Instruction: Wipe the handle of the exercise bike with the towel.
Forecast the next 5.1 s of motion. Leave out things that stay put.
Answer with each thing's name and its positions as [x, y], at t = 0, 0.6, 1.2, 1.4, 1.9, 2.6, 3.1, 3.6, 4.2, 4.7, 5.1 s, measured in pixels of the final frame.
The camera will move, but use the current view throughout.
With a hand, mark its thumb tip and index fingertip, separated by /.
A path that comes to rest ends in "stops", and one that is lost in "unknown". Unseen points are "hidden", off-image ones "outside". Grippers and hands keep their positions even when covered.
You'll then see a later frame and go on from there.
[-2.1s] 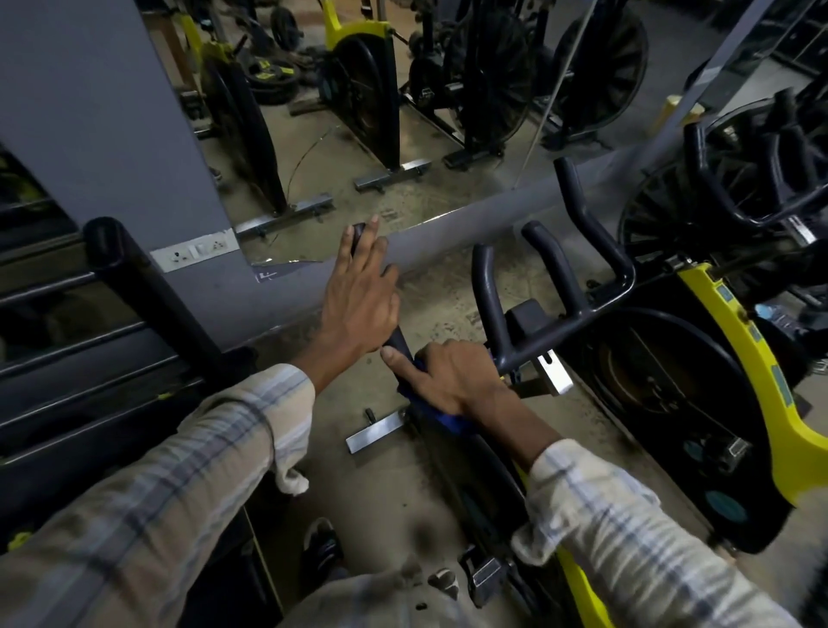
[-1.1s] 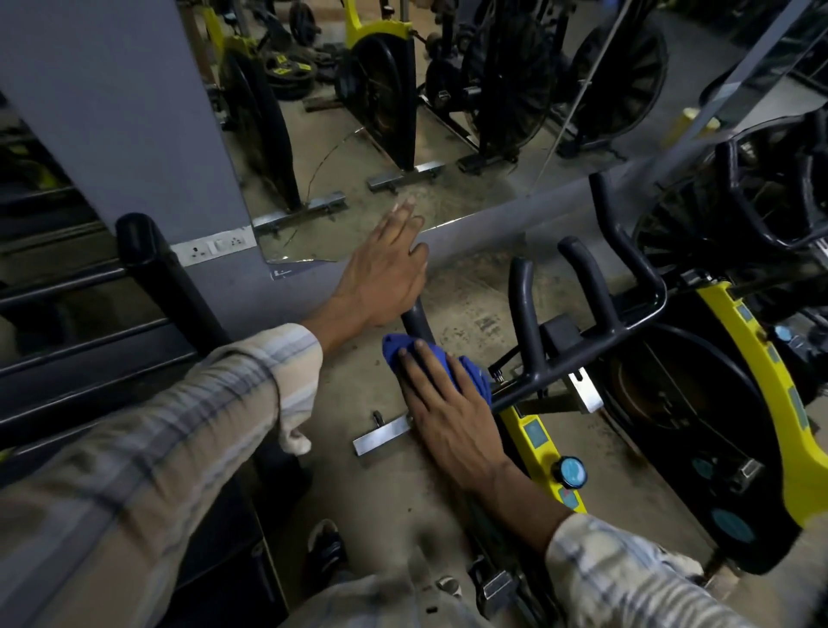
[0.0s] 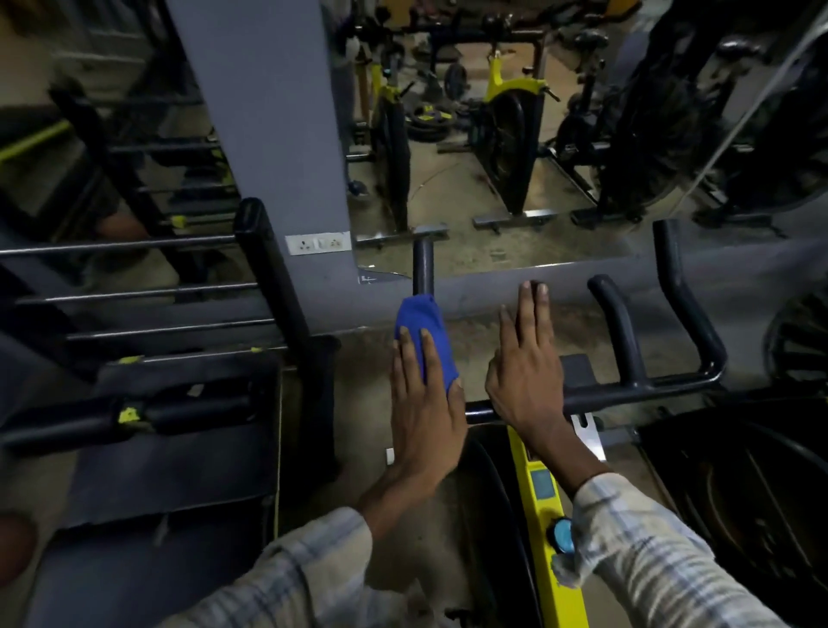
blue towel: [424, 339] [417, 276] [415, 270] [418, 272] [416, 306] [397, 251] [422, 318] [404, 318] [408, 385] [412, 394] [425, 345]
left hand: [456, 380]/[424, 332] [442, 323]/[413, 267] [439, 319]/[405, 267] [440, 326]/[410, 266] [438, 338]/[421, 273] [445, 286]/[450, 271] [451, 385]/[445, 388] [452, 379]/[428, 374] [492, 414]/[482, 403] [493, 412]/[483, 400] [449, 362]/[422, 321]
right hand: [505, 358]/[510, 309] [501, 355]/[503, 314] [494, 358]/[495, 320] [491, 356]/[494, 320] [493, 355]/[492, 319] [490, 351]/[490, 319] [498, 357]/[495, 324] [495, 352]/[491, 327] [503, 345]/[495, 324] stops

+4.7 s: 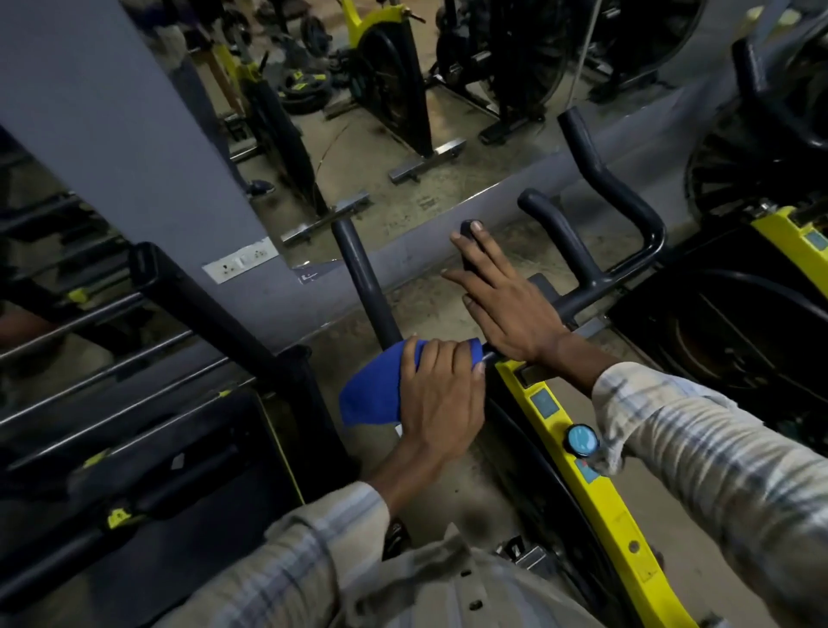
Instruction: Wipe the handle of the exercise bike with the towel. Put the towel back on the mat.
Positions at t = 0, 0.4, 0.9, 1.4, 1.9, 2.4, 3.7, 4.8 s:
blue towel: [392, 381] [385, 328] [354, 276] [397, 373] [409, 367] [436, 372] [712, 557] outside
left hand: [475, 365]/[462, 357] [415, 335]/[372, 305] [374, 280]/[330, 267] [481, 357]/[470, 353] [459, 402]/[482, 378] [492, 384]/[500, 362] outside/[755, 594] outside
right hand: [468, 296]/[450, 270] [464, 297]/[445, 274] [461, 301]/[445, 277] [478, 297]/[460, 263] [518, 325]/[498, 288] [526, 361]/[506, 316] [736, 585]/[736, 541] outside

